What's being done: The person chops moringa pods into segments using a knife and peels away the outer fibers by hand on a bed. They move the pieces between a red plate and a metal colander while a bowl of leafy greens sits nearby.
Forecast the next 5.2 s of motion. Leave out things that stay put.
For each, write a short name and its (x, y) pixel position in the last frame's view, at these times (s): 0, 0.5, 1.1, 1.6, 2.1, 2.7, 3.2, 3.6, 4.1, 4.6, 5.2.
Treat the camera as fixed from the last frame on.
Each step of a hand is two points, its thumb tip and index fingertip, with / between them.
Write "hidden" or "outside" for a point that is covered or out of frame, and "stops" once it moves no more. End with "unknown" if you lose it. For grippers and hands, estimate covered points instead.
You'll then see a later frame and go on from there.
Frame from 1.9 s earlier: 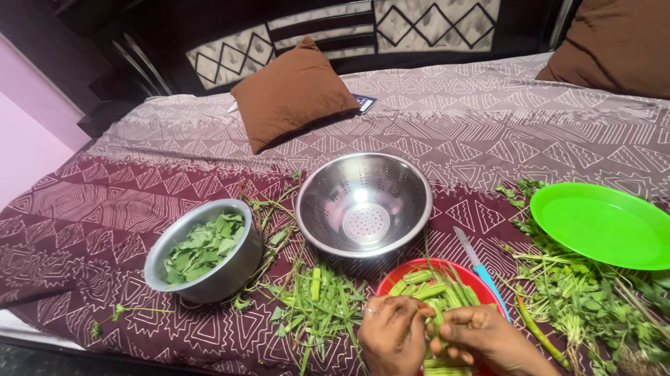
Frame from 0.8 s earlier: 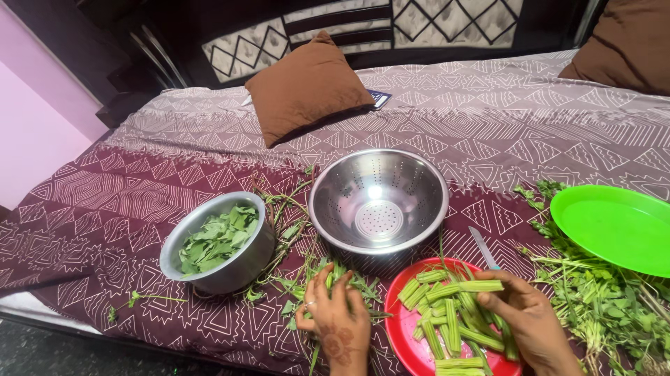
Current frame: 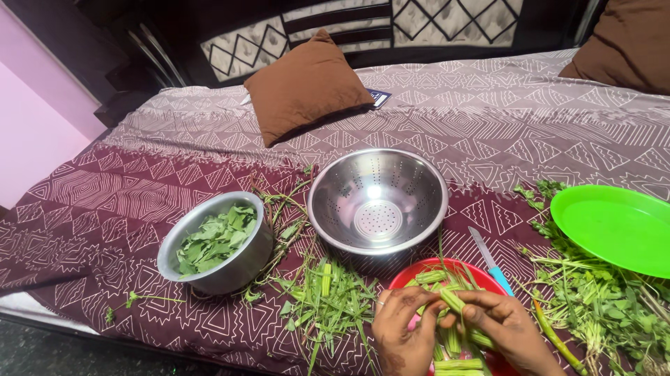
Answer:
moringa pod segment: (453, 302) (454, 316) (484, 281) (465, 297) (461, 297) (454, 310) (455, 336) (454, 304) (458, 307) (453, 315) (447, 324)
left hand: (439, 303)/(434, 292) (435, 309)/(433, 300) (442, 338)/(443, 331) (389, 295)/(384, 285) (446, 319)/(453, 303) (454, 333)/(444, 325) (344, 295)/(345, 290) (437, 321)/(443, 306) (454, 336)/(452, 317) (449, 338)/(442, 328) (346, 294)/(341, 299)
right hand: (468, 310)/(449, 299) (461, 328)/(445, 323) (494, 285)/(472, 278) (477, 295)/(455, 275) (470, 299)/(459, 277) (458, 314)/(446, 288) (462, 332)/(431, 306) (465, 304)/(447, 283) (464, 304)/(445, 286) (460, 319)/(441, 298) (454, 322)/(434, 297)

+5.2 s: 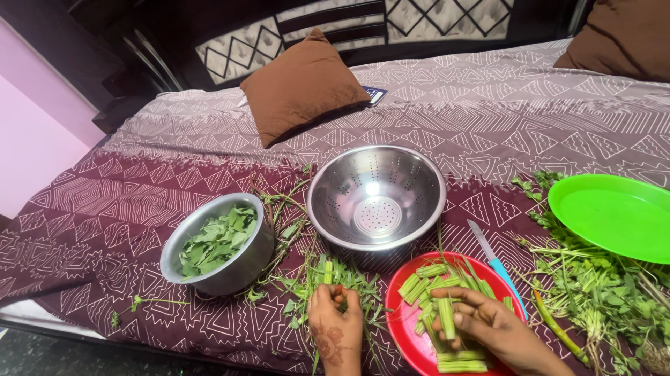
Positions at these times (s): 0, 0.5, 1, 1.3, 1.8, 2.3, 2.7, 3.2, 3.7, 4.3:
moringa pod segment: (447, 319) (450, 309) (436, 305) (437, 294) hidden hidden hidden hidden hidden hidden
moringa pod segment: hidden hidden hidden (488, 299) (488, 299) (490, 296) (466, 309) (460, 326) (495, 290) (489, 282)
left hand: (348, 292)/(343, 298) (440, 317)/(433, 294) (431, 310)/(433, 295) (431, 291)/(424, 279) (340, 299)/(352, 294) (345, 289)/(335, 268) (456, 313)/(445, 282) (440, 308)/(443, 292) (489, 345)/(499, 337) (357, 317)/(326, 278)
right hand: (454, 316)/(434, 293) (458, 293)/(449, 289) (470, 291)/(460, 280) (500, 274)/(493, 267) (491, 288)/(492, 280) (486, 295)/(497, 288) (464, 313)/(461, 295) (462, 307)/(446, 305) (508, 277)/(485, 274) (503, 283)/(487, 258)

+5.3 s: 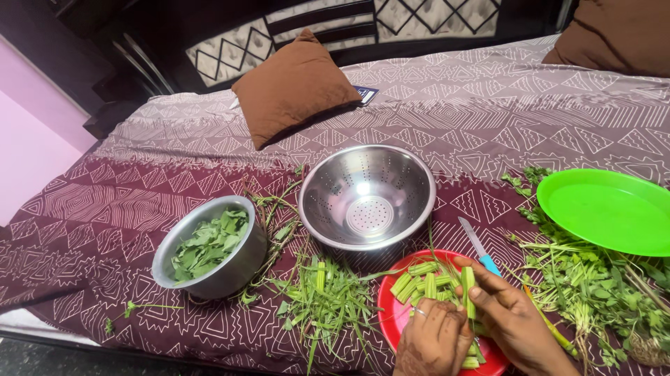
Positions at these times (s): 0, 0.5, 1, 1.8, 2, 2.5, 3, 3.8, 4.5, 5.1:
moringa pod segment: (469, 291) (466, 326) (465, 293) (458, 306) (447, 327) (445, 328) (450, 331) (447, 304) (468, 285) (376, 296)
left hand: (464, 318)/(459, 311) (346, 295)/(342, 288) (430, 310)/(426, 297) (456, 331)/(452, 311) (413, 313)/(409, 304) (389, 296)/(376, 291) (438, 317)/(433, 309) (429, 322)/(433, 316) (322, 299)/(311, 292) (387, 303)/(386, 286)
right hand: (472, 291)/(460, 266) (469, 319)/(447, 285) (472, 291)/(457, 265) (462, 310)/(442, 275) (451, 329)/(426, 293) (447, 327)/(424, 305) (455, 327)/(431, 305) (452, 303)/(440, 283) (481, 283)/(473, 260) (489, 286)/(487, 275)

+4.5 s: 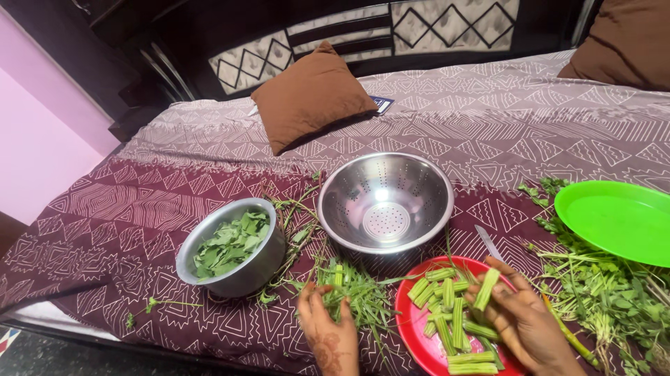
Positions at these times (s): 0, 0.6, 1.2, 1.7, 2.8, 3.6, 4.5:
moringa pod segment: (486, 289) (393, 298) (425, 308) (438, 317) (413, 310) (308, 314) (327, 284)
moringa pod segment: hidden hidden (484, 283) (490, 276) (461, 292) (538, 264) (501, 270)
left hand: (340, 299)/(329, 292) (405, 304)/(403, 287) (444, 291)/(458, 294) (464, 293)/(469, 306) (437, 286)/(445, 288) (310, 291)/(330, 277) (343, 278)/(331, 272)
right hand: (499, 288)/(490, 264) (507, 290)/(505, 279) (489, 286)/(494, 281) (493, 286)/(498, 277) (469, 299)/(466, 280) (550, 266)/(541, 260) (506, 267)/(497, 258)

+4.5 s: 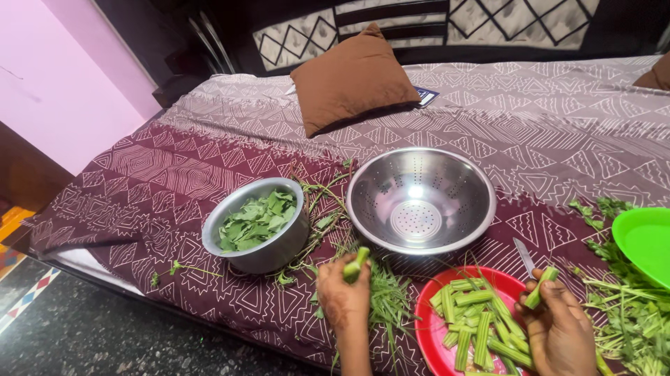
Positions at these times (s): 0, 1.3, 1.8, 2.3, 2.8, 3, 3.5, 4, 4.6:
moringa pod segment: (351, 270) (421, 288) hidden hidden hidden hidden hidden hidden hidden
moringa pod segment: (541, 288) (553, 301) (580, 308) (534, 326) (540, 299) (560, 295) (527, 293) (528, 291) (534, 319)
short moringa pod segment: (360, 258) (432, 277) hidden hidden hidden hidden hidden hidden hidden
left hand: (368, 267)/(357, 260) (456, 297)/(431, 283) (506, 327)/(492, 289) (527, 304)/(532, 290) (488, 286)/(487, 282) (409, 278)/(410, 278) (506, 307)/(510, 295) (517, 318)/(519, 305) (530, 332)/(520, 318)
right hand: (549, 286)/(539, 275) (524, 290)/(536, 300) (545, 294)/(568, 306) (537, 315)/(513, 323) (549, 303)/(535, 285) (573, 298)/(554, 278) (541, 299)/(527, 268) (529, 296)/(518, 268) (538, 319)/(512, 283)

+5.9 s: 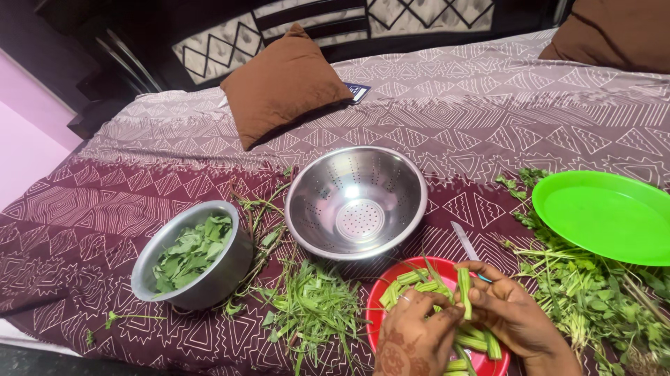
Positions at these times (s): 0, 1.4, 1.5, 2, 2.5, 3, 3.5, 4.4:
moringa pod segment: hidden hidden hidden hidden hidden (462, 306) (502, 288) (468, 300)
left hand: (454, 325)/(459, 311) (340, 285)/(342, 277) (353, 283)/(355, 274) (437, 313)/(434, 300) (432, 311)/(424, 300) (436, 318)/(427, 307) (438, 314)/(427, 301) (443, 308)/(440, 288)
right hand: (474, 294)/(458, 268) (461, 297)/(443, 269) (464, 286)/(455, 262) (458, 310)/(458, 283) (454, 319)/(463, 304) (445, 318)/(460, 300) (503, 309)/(498, 278) (475, 316)/(468, 292)

